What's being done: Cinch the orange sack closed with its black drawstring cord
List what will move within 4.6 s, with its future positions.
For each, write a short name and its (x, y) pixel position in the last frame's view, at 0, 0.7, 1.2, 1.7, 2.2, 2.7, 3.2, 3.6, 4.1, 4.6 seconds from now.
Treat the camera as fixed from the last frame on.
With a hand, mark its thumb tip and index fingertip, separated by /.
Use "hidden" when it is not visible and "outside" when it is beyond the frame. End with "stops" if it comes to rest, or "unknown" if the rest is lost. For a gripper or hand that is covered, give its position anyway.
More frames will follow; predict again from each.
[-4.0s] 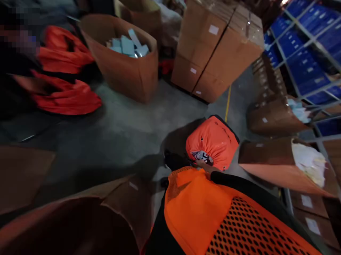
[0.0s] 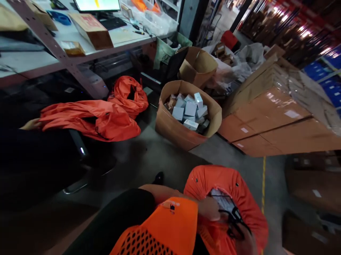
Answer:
orange drawstring sack: (226, 207) outside outside (113, 207) (115, 192) (118, 188) (108, 184) stops
black drawstring cord: (234, 222) outside outside outside (101, 225) (116, 212) (98, 233) (102, 231) (107, 224) (85, 232)

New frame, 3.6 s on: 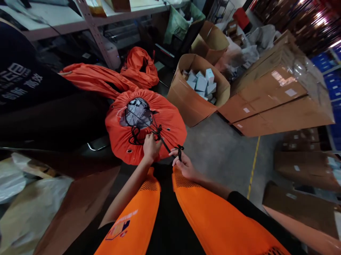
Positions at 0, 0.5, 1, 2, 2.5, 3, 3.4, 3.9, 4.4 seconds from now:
black drawstring cord: (159, 135) (160, 132) (151, 131) (151, 147) (151, 142) (150, 143) (154, 141) (153, 136) (149, 138)
left hand: (162, 137)/(159, 137) (156, 147)/(150, 158) (151, 146)/(146, 158) (155, 152)/(155, 159) (153, 145)/(153, 149) (148, 150)/(149, 149) (154, 148)/(158, 148) (155, 145)/(147, 155) (149, 149)/(149, 162)
right hand: (177, 163)/(173, 168) (187, 98)/(186, 105) (162, 86)/(162, 90) (156, 149)/(157, 155) (153, 144)/(155, 150) (158, 141)/(155, 144) (151, 157)/(153, 147) (163, 129)/(171, 137) (147, 119)/(153, 119)

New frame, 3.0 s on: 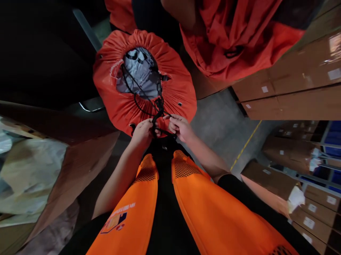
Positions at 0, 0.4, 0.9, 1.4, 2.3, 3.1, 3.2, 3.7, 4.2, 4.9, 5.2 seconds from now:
black drawstring cord: (158, 117) (162, 115) (161, 108) (155, 110) (163, 110) (162, 115) (163, 114) (161, 112) (156, 112) (160, 112) (167, 113)
left hand: (154, 125)/(155, 124) (162, 125)/(166, 123) (162, 121)/(153, 131) (157, 126)/(156, 140) (162, 119)/(165, 121) unknown
right hand: (169, 118)/(165, 120) (159, 135)/(160, 122) (175, 101)/(183, 113) (152, 82)/(159, 83) (172, 126)/(176, 130) (170, 132)/(169, 137) (173, 130)/(171, 132) (165, 126)/(166, 125) (162, 124)/(162, 118) (161, 124)/(164, 127) (174, 118)/(176, 123)

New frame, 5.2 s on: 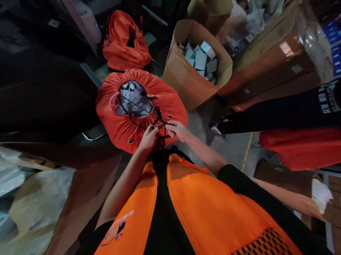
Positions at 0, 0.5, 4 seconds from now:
black drawstring cord: (159, 123) (160, 123) (145, 118)
left hand: (159, 127)/(158, 128) (158, 135)/(158, 138) (140, 121)/(138, 119)
right hand: (164, 125)/(167, 130) (200, 122)/(203, 127) (142, 116)/(142, 118)

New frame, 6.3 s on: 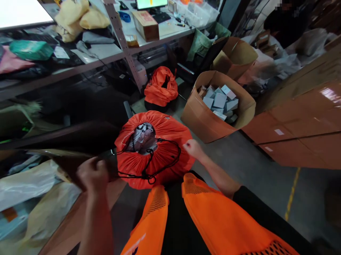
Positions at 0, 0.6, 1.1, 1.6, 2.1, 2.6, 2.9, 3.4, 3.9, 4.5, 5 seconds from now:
black drawstring cord: (149, 173) (170, 156) (181, 155) (162, 162) (163, 169) (174, 164) (178, 162) (172, 164) (167, 158) (171, 156) (161, 162)
left hand: (121, 161)/(120, 160) (151, 177)/(149, 175) (161, 163)/(154, 174) (136, 191)/(146, 188) (173, 182)/(165, 184) (194, 176)/(195, 173) (202, 169)/(197, 162) (200, 173)/(200, 172) (190, 163)/(181, 165) (206, 168)/(197, 167) (170, 173)/(161, 173)
right hand: (182, 148)/(185, 152) (180, 163)/(188, 166) (224, 146)/(228, 153) (208, 138)/(208, 137) (189, 180)/(185, 173) (200, 171)/(194, 169) (205, 167)/(199, 166) (209, 157)/(204, 158) (211, 151)/(208, 154) (201, 164)/(201, 163) (213, 148)/(206, 154)

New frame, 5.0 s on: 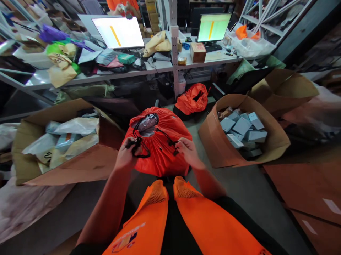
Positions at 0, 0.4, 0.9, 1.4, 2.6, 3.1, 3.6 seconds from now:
orange drawstring sack: (158, 142) (158, 142) (155, 142) (154, 141) (150, 142) (154, 142) (155, 143)
black drawstring cord: (149, 147) (169, 140) stops
right hand: (176, 142)/(175, 150) (195, 150)/(197, 153) (148, 137)/(150, 136) (143, 139)/(149, 142) (167, 144)/(171, 148) (174, 136)/(178, 141) unknown

